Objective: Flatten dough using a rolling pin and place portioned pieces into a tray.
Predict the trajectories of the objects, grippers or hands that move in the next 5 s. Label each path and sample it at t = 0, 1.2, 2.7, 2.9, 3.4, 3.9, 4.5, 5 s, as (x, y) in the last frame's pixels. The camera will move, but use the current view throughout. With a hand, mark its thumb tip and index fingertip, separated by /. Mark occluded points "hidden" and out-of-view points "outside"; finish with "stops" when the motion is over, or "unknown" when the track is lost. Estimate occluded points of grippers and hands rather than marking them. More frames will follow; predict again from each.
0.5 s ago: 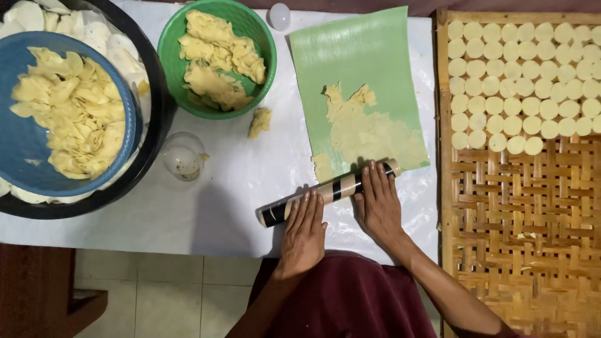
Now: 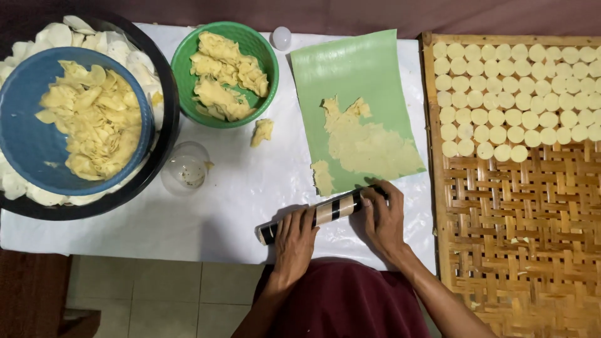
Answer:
black and tan striped rolling pin: (324, 213) (326, 212) (328, 179) (327, 168) (326, 167) (332, 192) (338, 213) (338, 214)
left hand: (319, 229)/(313, 209) (318, 224)/(314, 205) (324, 190)/(320, 168) (325, 165)/(311, 141) (321, 158)/(303, 136) (332, 213)/(317, 186) (319, 227)/(331, 217) (319, 226)/(330, 216)
right hand: (368, 200)/(366, 189) (363, 115)/(365, 109) (348, 159)/(351, 137) (344, 139)/(347, 114) (336, 139)/(345, 112) (352, 194)/(361, 168) (376, 127)/(378, 108) (360, 120)/(366, 115)

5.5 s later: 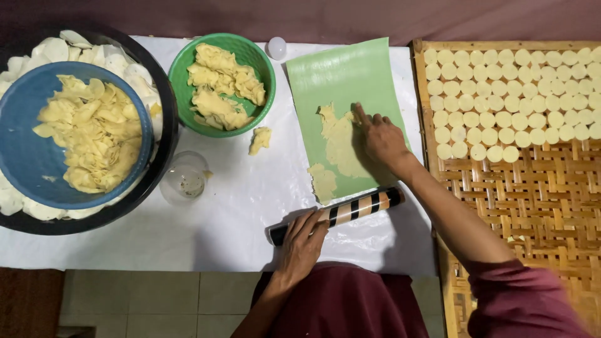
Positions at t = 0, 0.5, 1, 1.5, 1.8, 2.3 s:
black and tan striped rolling pin: (335, 215) (337, 217) (336, 199) (333, 182) (333, 191) (341, 213)
left hand: (322, 227)/(326, 223) (329, 229)/(325, 226) (327, 210)/(329, 191) (327, 179)/(316, 157) (330, 199)/(317, 174) (325, 231)/(332, 212)
right hand: (365, 127)/(360, 105) (337, 193)/(335, 187) (353, 184)/(358, 186) (344, 154)/(346, 130) (343, 177)/(351, 151) (352, 216)/(362, 189)

